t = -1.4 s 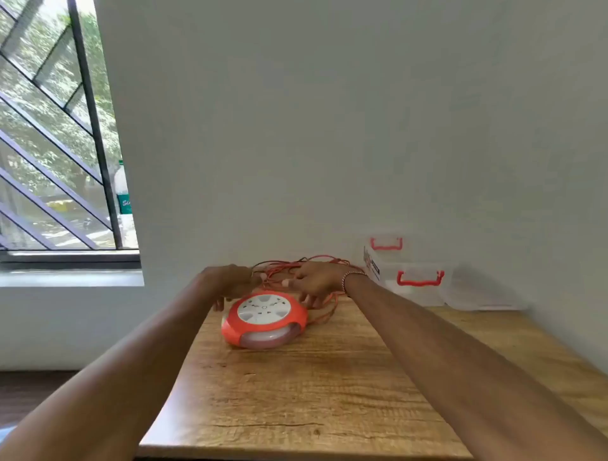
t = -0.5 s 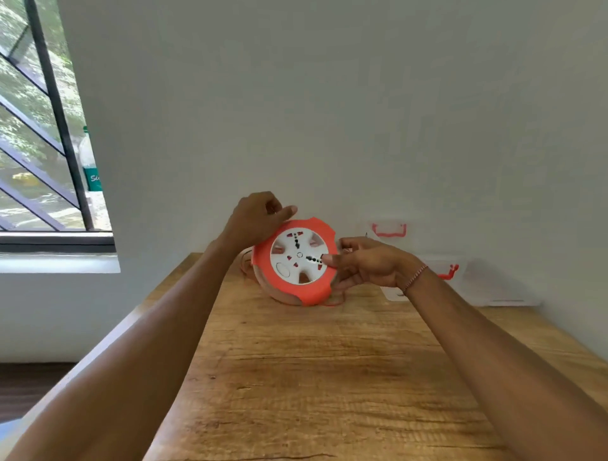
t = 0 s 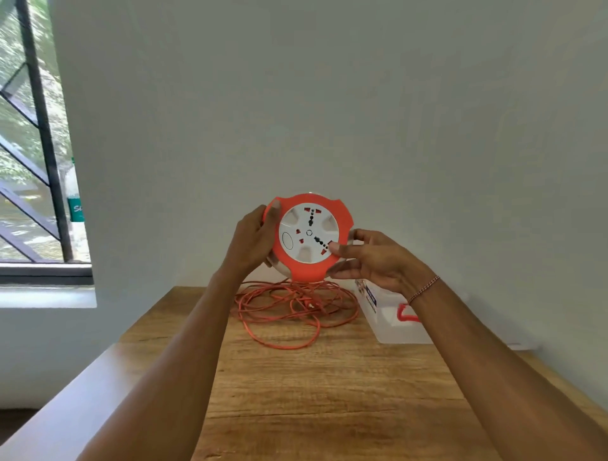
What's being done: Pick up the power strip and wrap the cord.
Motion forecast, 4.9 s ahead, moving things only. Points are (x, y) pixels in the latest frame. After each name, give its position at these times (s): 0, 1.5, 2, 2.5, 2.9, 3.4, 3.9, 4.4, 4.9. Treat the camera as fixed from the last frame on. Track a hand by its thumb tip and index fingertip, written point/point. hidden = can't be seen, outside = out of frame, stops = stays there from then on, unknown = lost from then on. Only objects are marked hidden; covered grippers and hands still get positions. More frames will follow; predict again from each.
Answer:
round orange and white power strip reel with cord: (309, 236) (316, 226) (318, 226) (319, 225) stops
left hand: (278, 200)/(279, 225) (286, 187)/(292, 208) (288, 187)/(293, 207) (288, 186)/(292, 209) (283, 183)/(290, 201) (289, 184)/(292, 207) (290, 184)/(293, 207) (289, 183)/(293, 204) (284, 185)/(290, 201)
right hand: (330, 250)/(332, 245) (323, 233)/(315, 215) (322, 252)/(303, 219) (310, 220)/(324, 197) (325, 255)/(302, 221) (305, 224)/(323, 193) (330, 251)/(307, 223) (313, 215)/(327, 192) (329, 251)/(307, 219)

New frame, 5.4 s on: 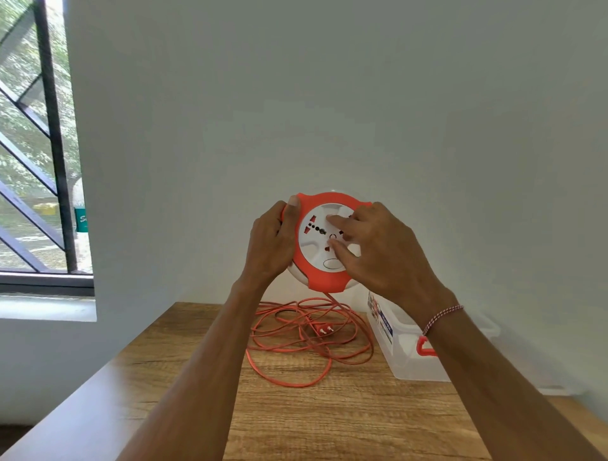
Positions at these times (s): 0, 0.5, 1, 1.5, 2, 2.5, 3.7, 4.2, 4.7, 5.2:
right hand: (333, 241)/(332, 215) (337, 275)/(315, 239) (334, 239)/(335, 220) (337, 276)/(317, 238) (336, 239)/(336, 220) (338, 282)/(319, 243) (340, 283)/(317, 245) (322, 250)/(333, 213) (340, 279)/(323, 251) (322, 252)/(335, 212)

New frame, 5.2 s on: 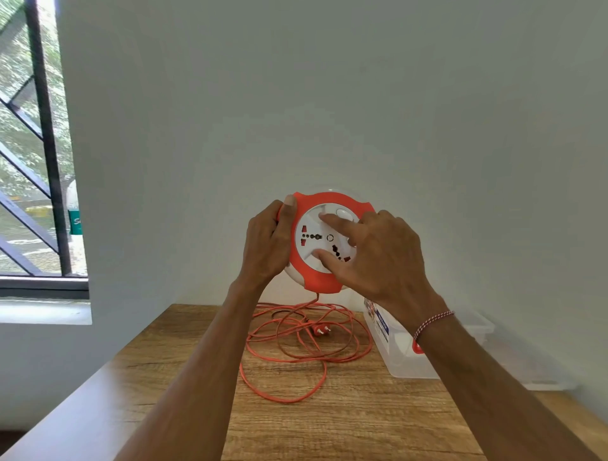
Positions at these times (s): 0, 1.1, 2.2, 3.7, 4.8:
right hand: (317, 251)/(330, 212) (313, 257)/(330, 215) (318, 252)/(332, 215) (338, 281)/(324, 256) (340, 279)/(317, 248)

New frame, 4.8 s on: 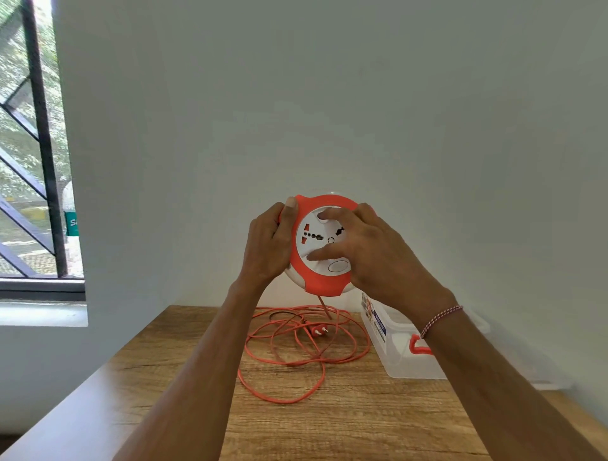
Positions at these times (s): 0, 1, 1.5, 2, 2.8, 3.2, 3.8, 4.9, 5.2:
right hand: (337, 280)/(314, 249) (337, 282)/(318, 257) (335, 267)/(317, 234) (318, 246)/(333, 219) (325, 263)/(321, 223) (314, 246)/(332, 212) (332, 273)/(315, 238) (330, 276)/(316, 237) (312, 253)/(329, 213)

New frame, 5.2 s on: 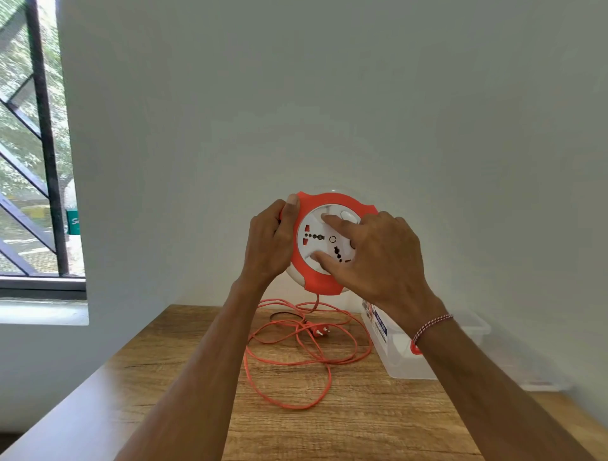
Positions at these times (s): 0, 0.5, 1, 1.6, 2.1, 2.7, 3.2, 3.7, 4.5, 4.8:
right hand: (314, 253)/(331, 213) (337, 281)/(319, 252) (331, 262)/(321, 225) (338, 280)/(321, 254) (332, 274)/(318, 236) (313, 261)/(330, 218) (338, 287)/(319, 259) (321, 257)/(325, 217) (338, 278)/(316, 241) (315, 252)/(332, 213)

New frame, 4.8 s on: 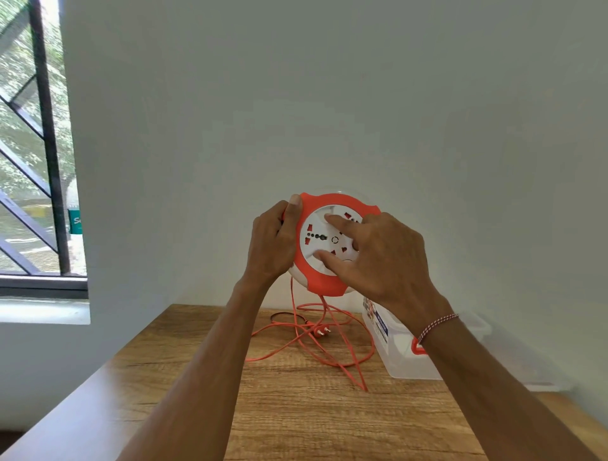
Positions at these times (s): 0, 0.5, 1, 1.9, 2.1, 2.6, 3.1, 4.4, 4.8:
right hand: (317, 252)/(334, 214) (339, 280)/(320, 250) (335, 262)/(325, 226) (344, 283)/(318, 248) (339, 275)/(319, 240) (317, 255)/(331, 217) (342, 279)/(324, 254) (337, 283)/(317, 242) (314, 252)/(336, 214)

